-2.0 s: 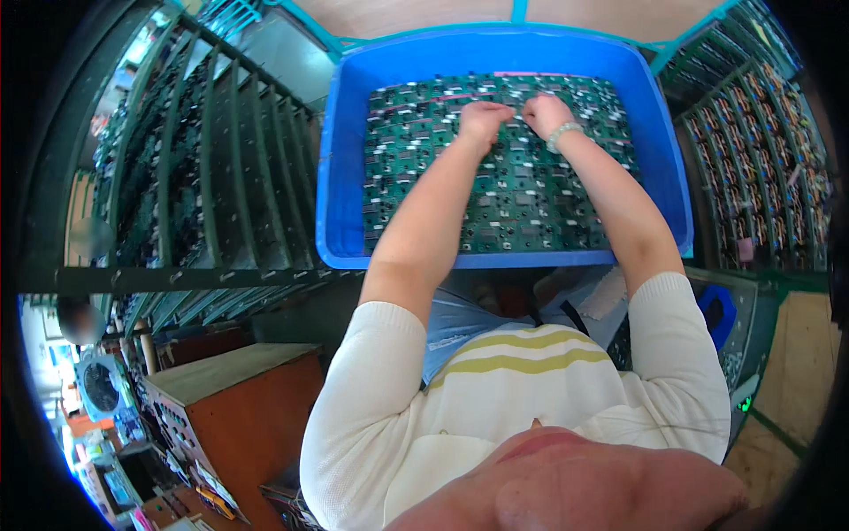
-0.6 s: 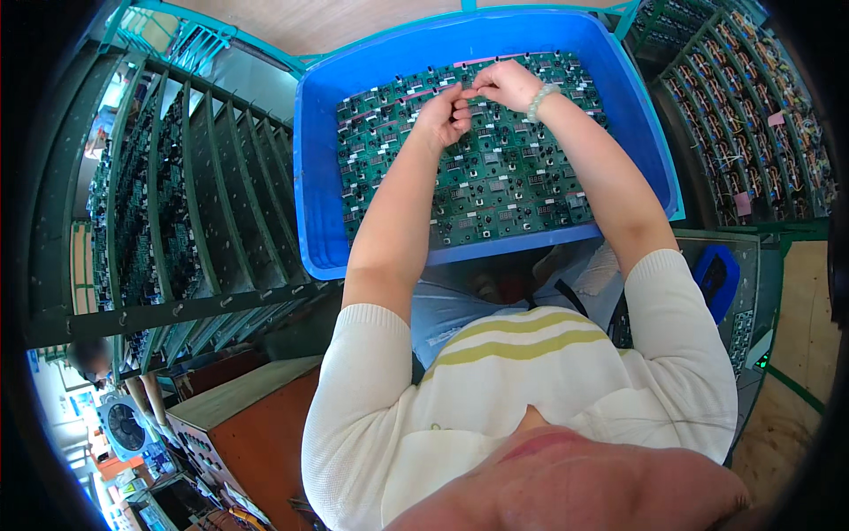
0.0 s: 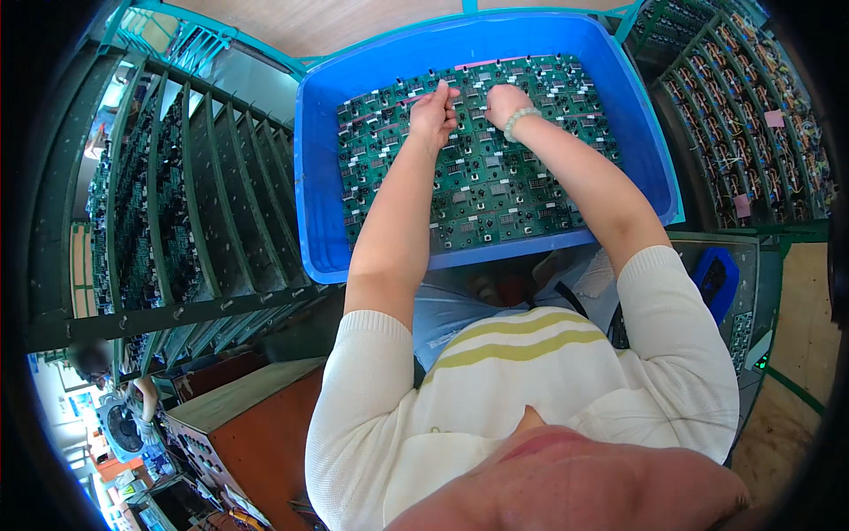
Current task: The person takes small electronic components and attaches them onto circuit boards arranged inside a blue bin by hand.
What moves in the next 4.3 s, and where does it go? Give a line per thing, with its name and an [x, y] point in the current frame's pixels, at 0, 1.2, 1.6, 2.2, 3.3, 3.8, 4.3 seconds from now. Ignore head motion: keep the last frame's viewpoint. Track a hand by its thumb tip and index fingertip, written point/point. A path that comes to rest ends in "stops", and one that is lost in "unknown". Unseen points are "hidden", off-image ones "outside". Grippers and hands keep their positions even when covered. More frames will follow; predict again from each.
handful of small black electronic components: [444, 117] [448, 123] [458, 113] [455, 115] [463, 110] [460, 105] [455, 106]
left hand: [446, 88]/[457, 94] [461, 90]/[460, 102] [465, 95]/[472, 95] [465, 91]/[468, 92] [464, 79]/[471, 89] [460, 86]/[467, 87] [460, 86]/[467, 91]
right hand: [495, 112]/[497, 108] [469, 101]/[468, 96] [536, 78]/[538, 74] [552, 87]/[553, 83] [478, 88]/[470, 83] [502, 78]/[501, 76] [514, 99]/[514, 97]

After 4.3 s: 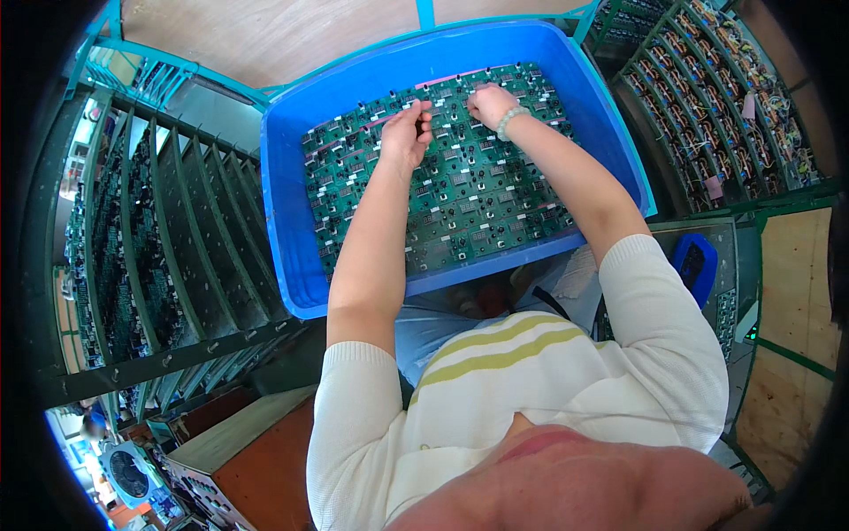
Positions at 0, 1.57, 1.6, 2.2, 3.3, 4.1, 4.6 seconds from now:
right hand: [477, 112]/[477, 111] [443, 120]/[445, 121] [443, 120]/[445, 122] [423, 101]/[419, 98] [458, 109]/[450, 109] [431, 105]/[427, 102] [432, 100]/[428, 99]

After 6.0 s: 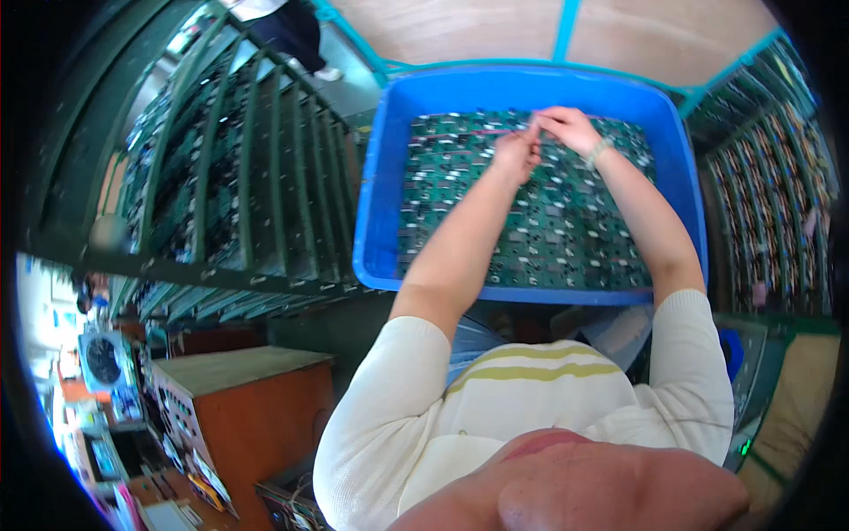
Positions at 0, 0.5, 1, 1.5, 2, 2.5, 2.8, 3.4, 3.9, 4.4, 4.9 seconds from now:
handful of small black electronic components: [529, 151] [528, 148] [517, 152] [519, 154] [524, 153] [525, 153] [526, 150] [519, 153] [520, 155] [527, 158] [546, 163]
left hand: [535, 125]/[535, 136] [536, 130]/[543, 131] [531, 129]/[535, 136] [534, 133]/[533, 134] [534, 128]/[537, 134] [538, 135]/[542, 136] [530, 123]/[537, 134] [531, 133]/[535, 137] [536, 136]/[538, 136] [541, 130]/[544, 139] [561, 138]/[565, 151]
right hand: [544, 120]/[539, 120] [576, 120]/[576, 118] [583, 138]/[581, 138] [579, 132]/[577, 128] [545, 140]/[541, 136] [578, 135]/[583, 134] [582, 144]/[583, 142] [580, 147]/[582, 147] [584, 146]/[582, 143] [555, 138]/[551, 133] [582, 140]/[580, 131]

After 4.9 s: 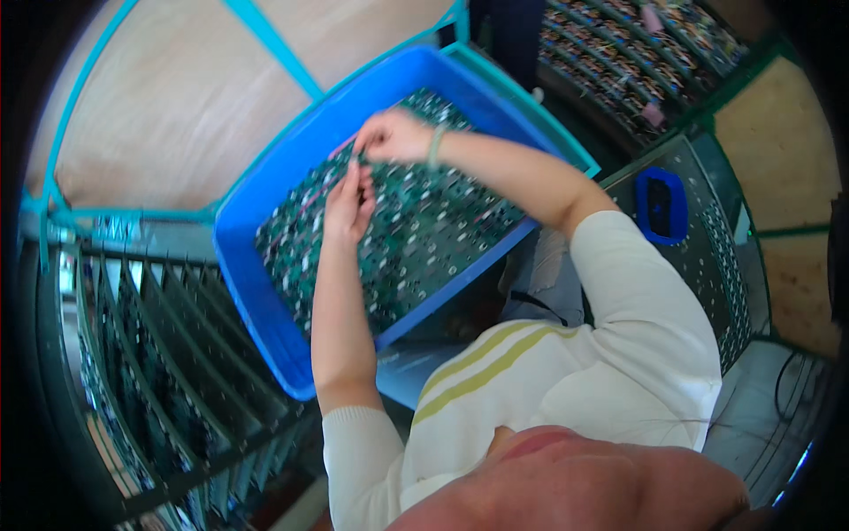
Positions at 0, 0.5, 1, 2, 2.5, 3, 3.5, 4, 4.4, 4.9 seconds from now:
right hand: [371, 154]/[364, 149] [417, 126]/[417, 119] [413, 132]/[414, 124] [414, 122]/[415, 121] [364, 175]/[358, 170] [439, 105]/[439, 104] [449, 109]/[446, 108] [447, 110]/[445, 109] [368, 174]/[364, 169] [408, 112]/[406, 109]

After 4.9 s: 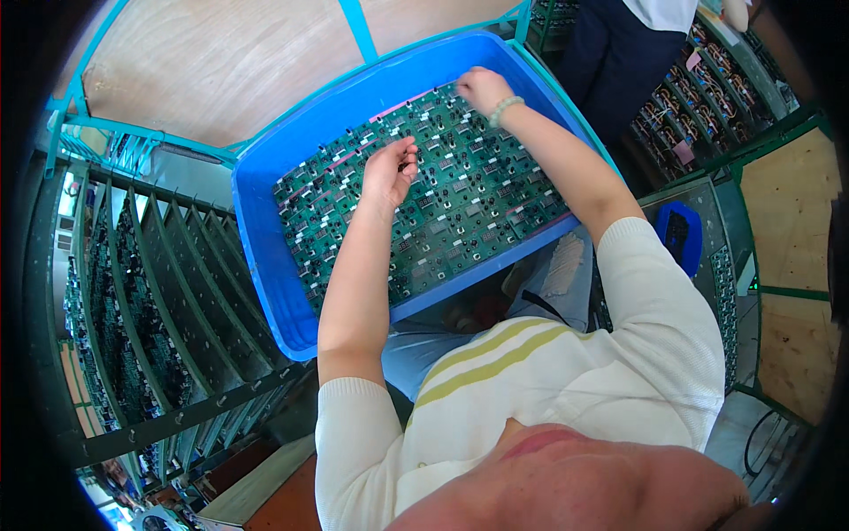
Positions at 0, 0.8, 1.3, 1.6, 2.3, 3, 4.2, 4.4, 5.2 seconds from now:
right hand: [462, 92]/[461, 89] [487, 98]/[485, 97] [491, 98]/[489, 96] [453, 101]/[450, 98] [441, 87]/[445, 83] [482, 82]/[480, 82] [466, 86]/[464, 81] [424, 119]/[422, 116] [483, 82]/[482, 79]

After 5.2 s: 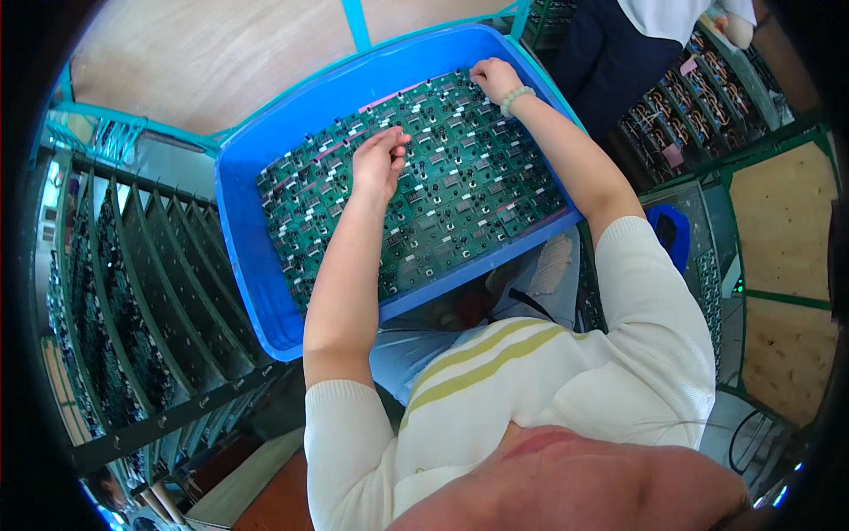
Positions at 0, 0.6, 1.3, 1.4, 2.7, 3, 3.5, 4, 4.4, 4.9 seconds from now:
handful of small black electronic components: [393, 158] [403, 153] [409, 155] [409, 155] [407, 158] [404, 161] [407, 156] [410, 158] [408, 156] [388, 151]
left hand: [395, 130]/[401, 130] [408, 127]/[411, 131] [413, 130]/[416, 133] [413, 130]/[416, 134] [409, 129]/[415, 135] [405, 127]/[413, 136] [408, 129]/[417, 134] [417, 134]/[420, 133] [415, 133]/[416, 133] [381, 121]/[391, 128]
right hand: [477, 76]/[475, 74] [493, 77]/[493, 79] [492, 82]/[491, 85] [492, 83]/[492, 85] [419, 133]/[412, 131] [423, 125]/[420, 122] [461, 91]/[461, 89] [461, 93]/[464, 91] [464, 92]/[465, 90] [389, 118]/[384, 118]

